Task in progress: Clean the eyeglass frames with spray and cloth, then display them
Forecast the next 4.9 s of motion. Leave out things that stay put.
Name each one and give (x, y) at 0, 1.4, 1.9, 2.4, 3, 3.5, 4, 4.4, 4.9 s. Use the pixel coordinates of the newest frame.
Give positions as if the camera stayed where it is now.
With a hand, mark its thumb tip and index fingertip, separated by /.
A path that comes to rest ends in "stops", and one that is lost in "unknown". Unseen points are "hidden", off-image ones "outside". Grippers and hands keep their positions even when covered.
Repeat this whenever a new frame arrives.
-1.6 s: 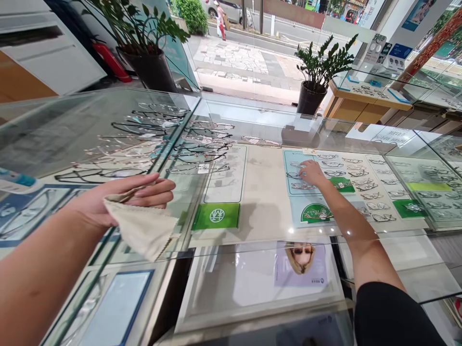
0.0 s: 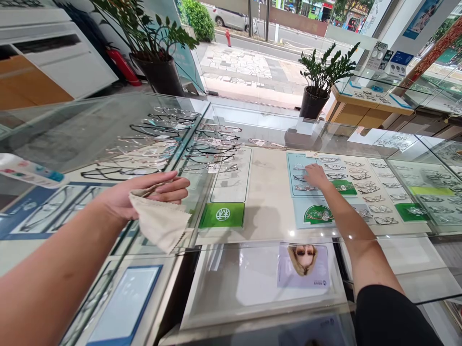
cream cleaning cloth: (162, 221) (185, 207) (189, 207) (186, 203) (180, 196) (174, 207) (163, 219) (159, 220) (170, 214)
pale pink thin eyeglasses: (267, 144) (267, 144) (263, 142) (240, 232) (272, 219) (302, 173) (301, 161) stops
left hand: (178, 180)/(151, 189) (204, 167)/(181, 176) (210, 166)/(187, 177) (204, 165)/(183, 174) (195, 162)/(173, 167) (191, 169)/(165, 175) (179, 177)/(153, 185) (177, 178)/(149, 187) (186, 174)/(162, 182)
right hand: (305, 174)/(303, 171) (267, 161)/(270, 160) (270, 149)/(272, 144) (264, 242)/(256, 218) (277, 231)/(273, 213) (298, 177)/(304, 165) (298, 163)/(300, 160) (296, 164)/(298, 163) (300, 166)/(302, 163)

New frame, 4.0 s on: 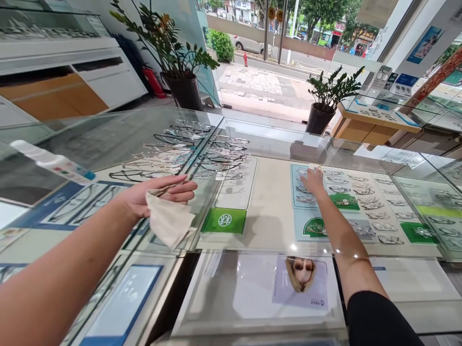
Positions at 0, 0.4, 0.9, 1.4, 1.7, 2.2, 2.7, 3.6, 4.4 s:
cream cleaning cloth: (170, 220) (167, 221) (173, 218) (171, 219) (169, 219) (173, 218) (175, 218) (178, 216) (287, 186)
left hand: (189, 182)/(166, 188) (187, 183)/(162, 190) (196, 180)/(173, 185) (192, 181)/(168, 188) (190, 182)/(167, 189) (196, 179)/(171, 187) (198, 178)/(175, 186) (204, 174)/(183, 183) (287, 185)/(285, 180)

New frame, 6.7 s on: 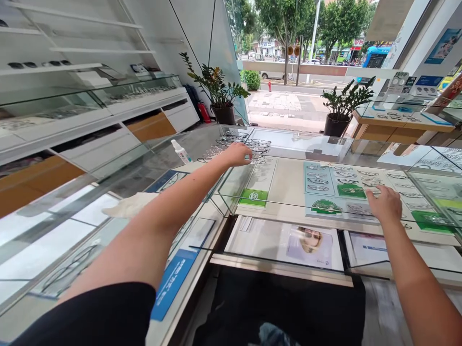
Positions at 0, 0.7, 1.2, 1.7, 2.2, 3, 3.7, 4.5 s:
light metal-rimmed eyeglasses: hidden (253, 166) (275, 222) (284, 217) (284, 203) stops
dark thin-rimmed eyeglasses: hidden (253, 162) (274, 218) (284, 213) (283, 200) (285, 201) (285, 193) (286, 196)
left hand: (250, 161)/(250, 160) (248, 167)/(245, 167) (258, 218)/(258, 222) (279, 217)/(277, 219) (279, 204)/(279, 206) (283, 207)/(280, 207) (286, 197)/(282, 199) (284, 201)/(283, 202)

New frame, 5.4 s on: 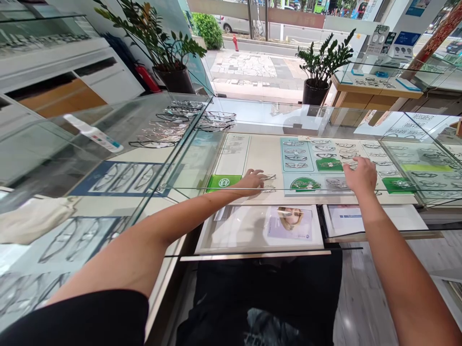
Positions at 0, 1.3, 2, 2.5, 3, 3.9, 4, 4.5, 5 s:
black-rimmed eyeglasses: hidden (215, 126) (213, 130) (257, 225) (262, 173) (265, 165) stops
left hand: (261, 188)/(260, 191) (208, 124)/(209, 126) (212, 132)/(209, 137) (250, 226)/(253, 228) (258, 173)/(259, 176) (265, 175)/(265, 175) (264, 181)/(264, 183) (259, 179)/(246, 190) (215, 114)/(210, 124)

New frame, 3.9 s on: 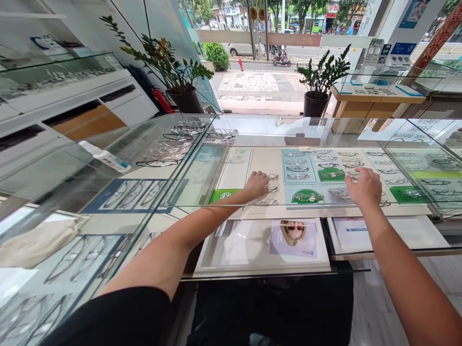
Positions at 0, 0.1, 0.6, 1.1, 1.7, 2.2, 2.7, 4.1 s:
dark metal eyeglasses: (221, 139) (221, 139) (221, 139) (221, 139) (226, 138) (220, 143) (233, 209) (267, 170)
dark metal eyeglasses: (223, 136) (223, 136) (223, 136) (223, 136) (227, 136) (221, 139) (237, 203) (265, 164)
left hand: (268, 186)/(267, 187) (267, 193)/(267, 195) (258, 195)/(246, 206) (217, 131)/(212, 141) (219, 140)/(220, 142) (218, 151)/(215, 150) (227, 206)/(222, 211) (264, 168)/(264, 171)

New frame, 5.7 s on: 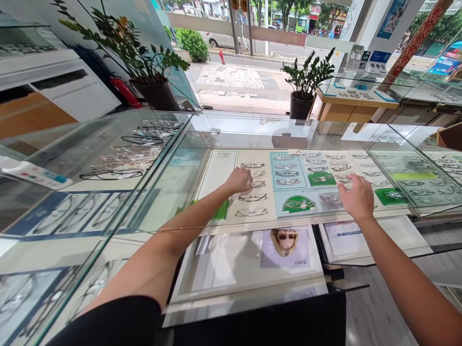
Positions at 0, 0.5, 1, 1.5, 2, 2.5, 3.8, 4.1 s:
left hand: (251, 182)/(251, 183) (252, 173)/(253, 175) (252, 173)/(252, 175) (255, 171)/(256, 170) (259, 173)/(260, 175) (280, 242)/(279, 244) (208, 140)/(213, 136) (213, 146)/(215, 134)

